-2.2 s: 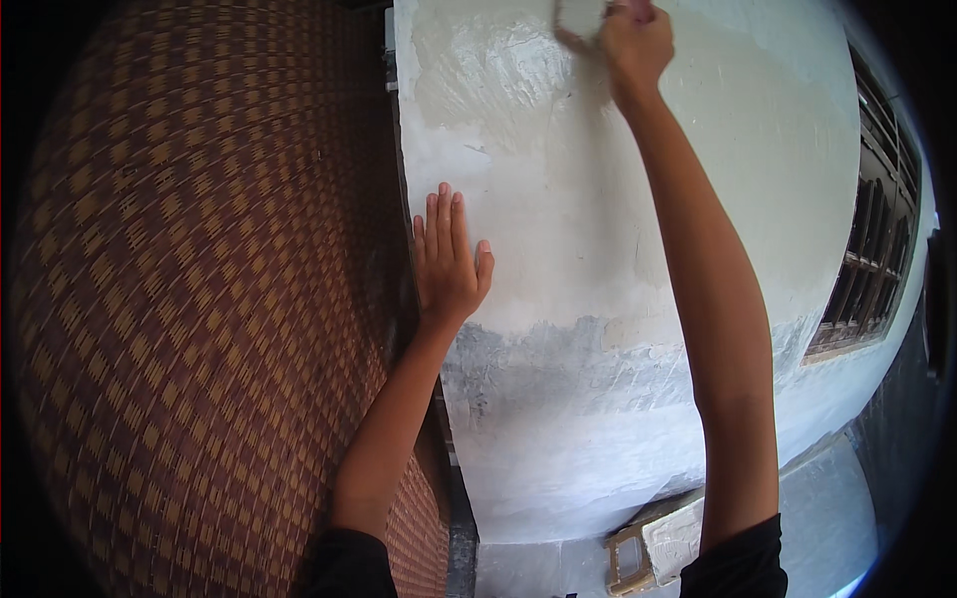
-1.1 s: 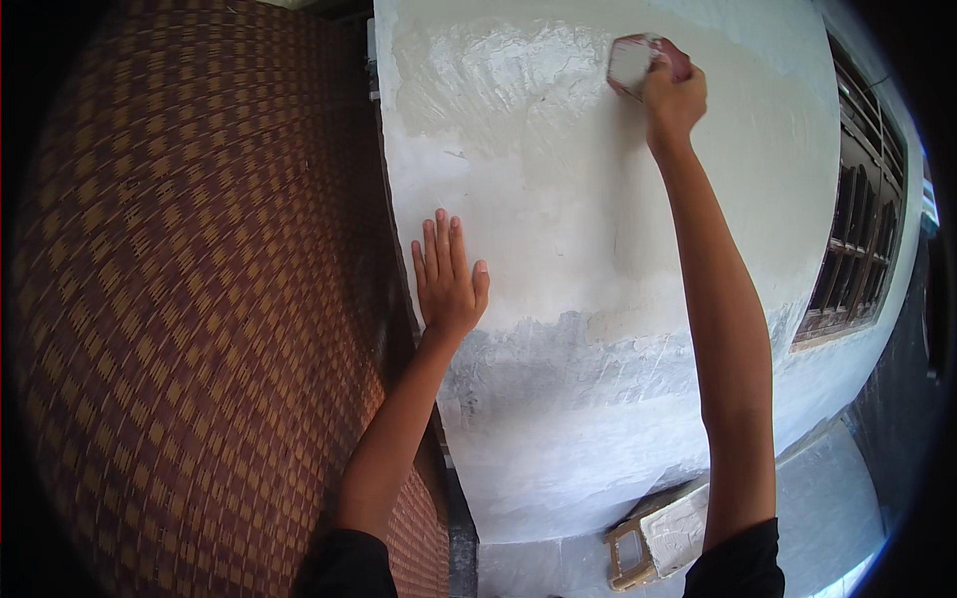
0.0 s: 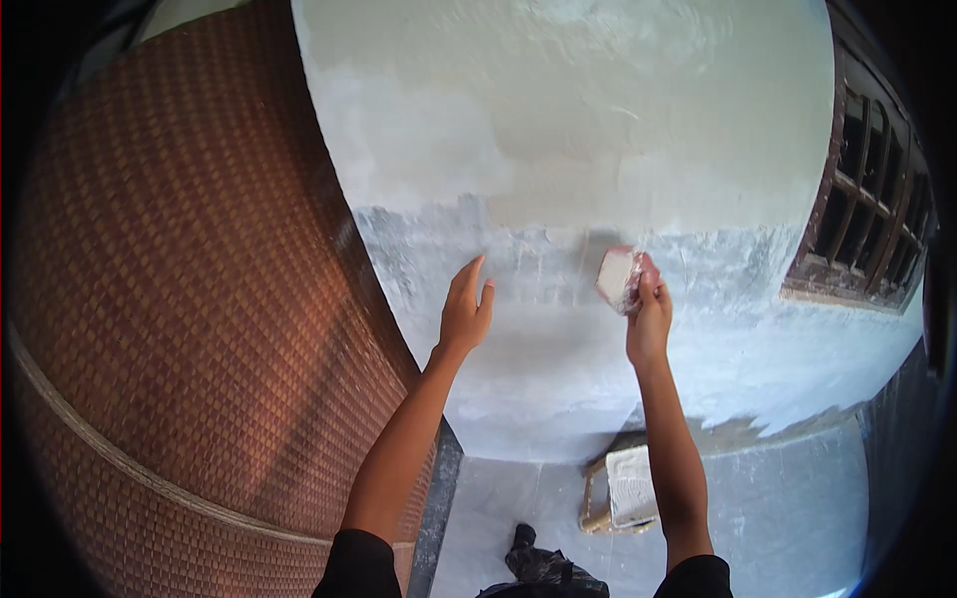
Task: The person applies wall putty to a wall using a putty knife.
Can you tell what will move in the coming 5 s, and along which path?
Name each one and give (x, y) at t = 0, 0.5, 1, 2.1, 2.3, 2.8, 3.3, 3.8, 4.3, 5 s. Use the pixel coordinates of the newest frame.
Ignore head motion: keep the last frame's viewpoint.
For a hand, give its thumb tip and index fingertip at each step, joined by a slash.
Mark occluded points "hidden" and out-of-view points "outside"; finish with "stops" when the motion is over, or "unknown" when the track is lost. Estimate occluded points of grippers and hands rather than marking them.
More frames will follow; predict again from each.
red hexagonal putty knife: (625, 278) (647, 453) (654, 480) (641, 509) (640, 506) (637, 505) (639, 504) (653, 499) (681, 469) (673, 319)
left hand: (490, 282)/(478, 253) (552, 454)/(551, 448) (604, 513)/(596, 503) unknown
right hand: (646, 274)/(638, 266) (659, 452)/(654, 446) (661, 478)/(661, 472) (649, 508)/(644, 505) (646, 502)/(640, 499) (641, 498)/(634, 497) (636, 497)/(627, 494) (648, 490)/(641, 490) (686, 466)/(673, 468) (688, 339)/(680, 321)

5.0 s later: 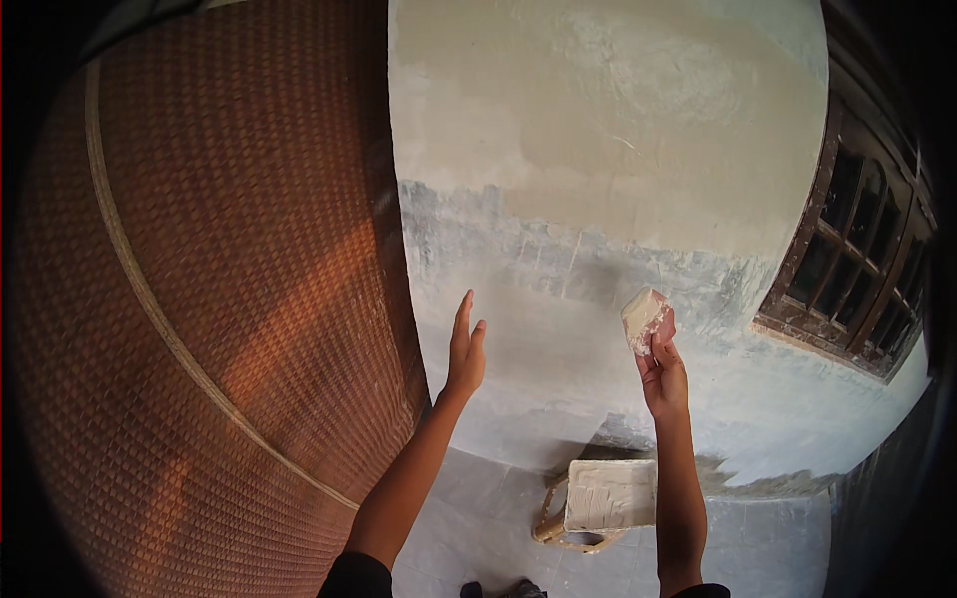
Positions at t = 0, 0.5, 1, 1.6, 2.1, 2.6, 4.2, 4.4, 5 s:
red hexagonal putty knife: (648, 320) (548, 161) (441, 70) (455, 88) (462, 107) (462, 156) (527, 62) (474, 90) (489, 56)
left hand: (482, 325)/(470, 291) (396, 203)/(384, 174) (403, 134)/(397, 109) (411, 115)/(407, 89) (412, 114)/(407, 87) (423, 112)/(416, 85) unknown
right hand: (657, 338)/(654, 324) (565, 173)/(561, 163) (457, 87)/(448, 69) (460, 116)/(454, 92) (465, 132)/(460, 110) (470, 186)/(462, 163) (519, 67)/(534, 59) (480, 92)/(490, 79) (496, 53)/(507, 41)

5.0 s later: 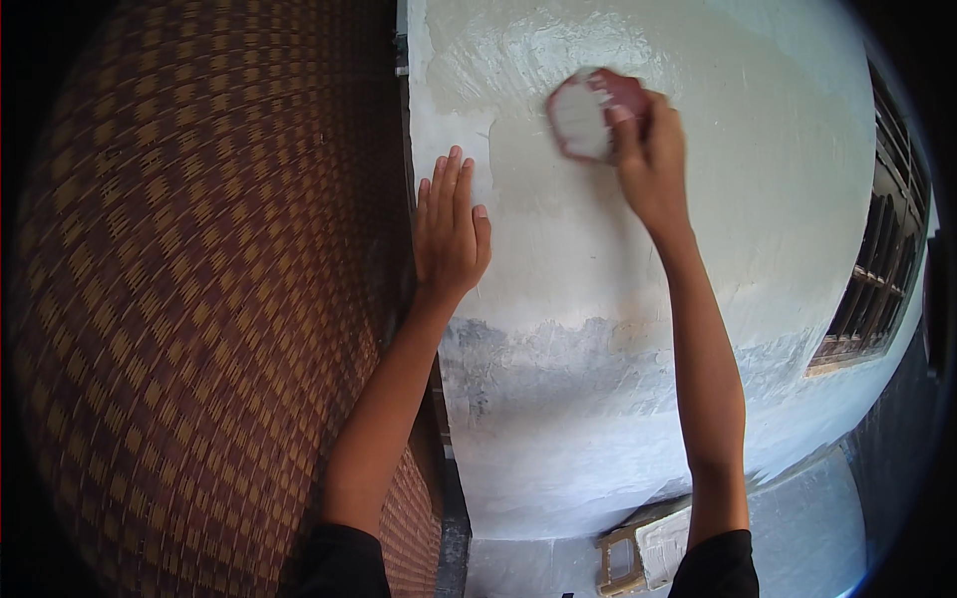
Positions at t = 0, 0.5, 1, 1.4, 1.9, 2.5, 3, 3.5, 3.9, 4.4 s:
red hexagonal putty knife: (597, 114) (564, 99) (552, 142) (586, 121) (627, 92) (643, 87) (573, 67) (520, 125) (545, 137) (623, 105)
right hand: (617, 112)/(626, 92) (585, 94)/(595, 71) (565, 139)/(573, 115) (605, 116)/(617, 97) (640, 91)/(649, 76) (660, 84)/(668, 73) (596, 57)/(610, 42) (540, 114)/(543, 92) (565, 131)/(572, 109) (638, 103)/(645, 90)

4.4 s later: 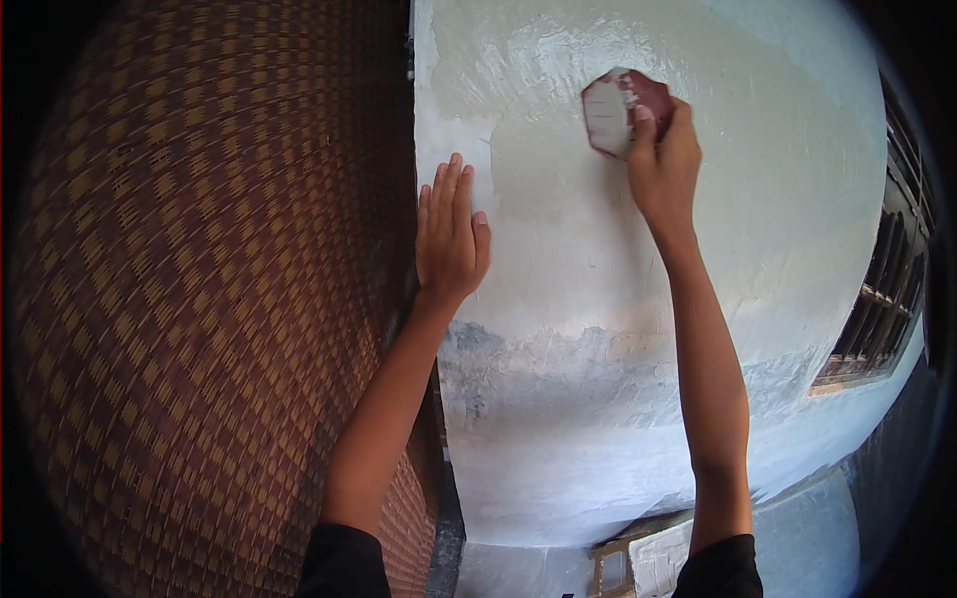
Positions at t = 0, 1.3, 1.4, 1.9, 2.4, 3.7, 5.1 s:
red hexagonal putty knife: (627, 112) (559, 115) (548, 129) (626, 90) (581, 107) (571, 146) (528, 110)
right hand: (642, 111)/(650, 97) (580, 109)/(587, 88) (569, 122)/(578, 99) (639, 86)/(651, 77) (604, 109)/(612, 84) (591, 142)/(598, 121) (547, 102)/(553, 77)

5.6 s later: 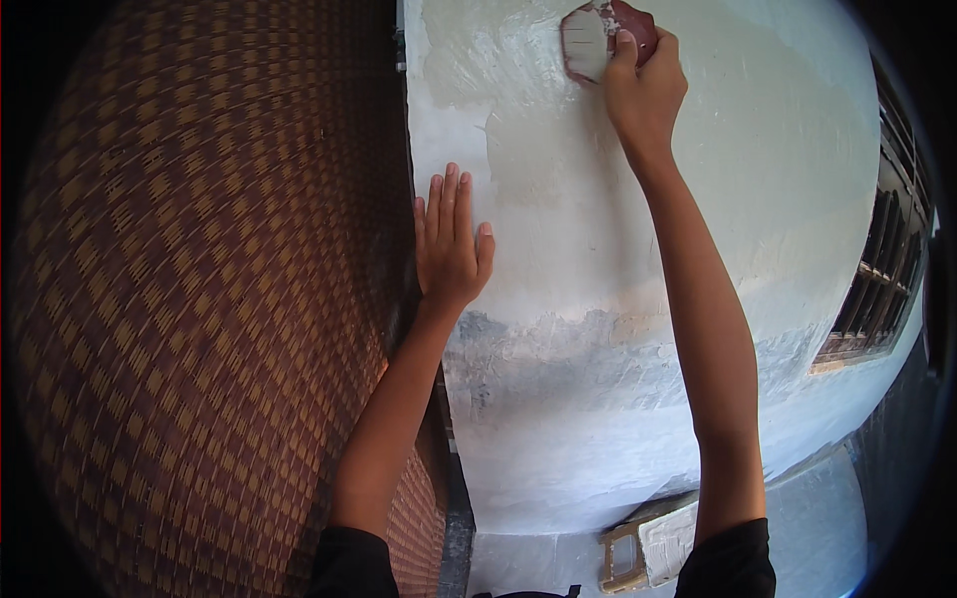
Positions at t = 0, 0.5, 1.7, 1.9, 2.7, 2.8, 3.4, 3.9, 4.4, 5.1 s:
red hexagonal putty knife: (606, 42) (508, 130) (684, 116) (561, 160) (555, 164) (561, 168) (656, 170) (717, 339) (704, 491) (684, 540)
left hand: (481, 225)/(462, 175) (478, 227)/(460, 178) (491, 236)/(471, 187) (481, 238)/(460, 190) (493, 253)/(464, 210) (498, 256)/(469, 214) (534, 304)/(513, 260) (592, 404)/(574, 371) (630, 504)/(620, 486) (643, 573)/(632, 564)
right hand: (626, 31)/(637, 25) (524, 121)/(527, 95) (696, 117)/(699, 110) (581, 157)/(587, 131) (573, 169)/(574, 143) (573, 170)/(575, 142) (669, 171)/(678, 157) (732, 338)/(725, 334) (715, 486)/(711, 481) (690, 538)/(689, 533)

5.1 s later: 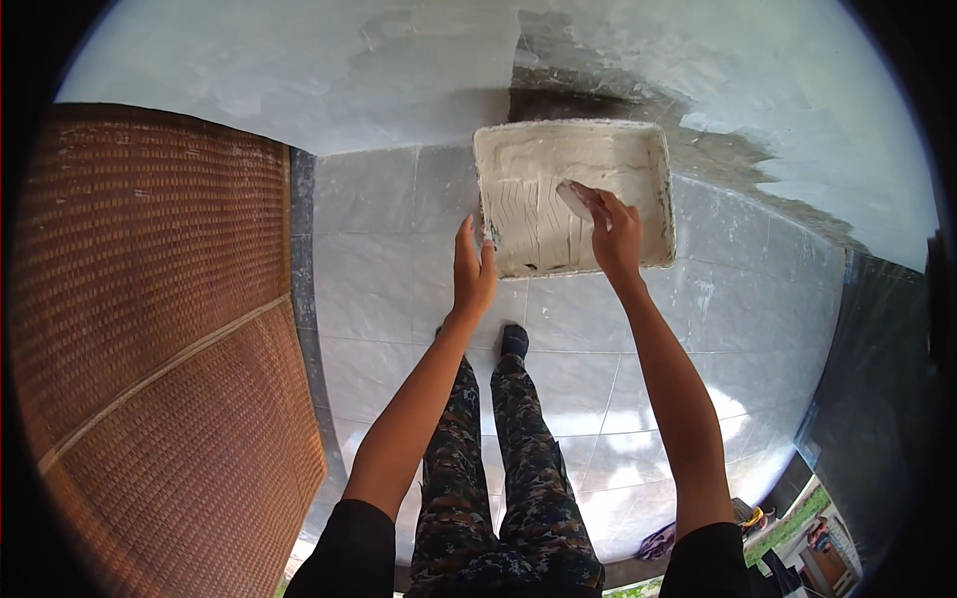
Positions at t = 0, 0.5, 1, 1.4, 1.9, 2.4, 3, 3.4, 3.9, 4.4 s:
red hexagonal putty knife: (580, 200) (530, 196) (527, 264) (522, 253) (534, 247) (560, 242) (610, 218) (660, 30) hidden hidden
right hand: (594, 203)/(595, 191) (552, 202)/(535, 191) (550, 270)/(533, 260) (530, 253)/(520, 244) (543, 238)/(513, 222) (560, 229)/(539, 224) (611, 200)/(594, 189) (719, 46)/outside unknown

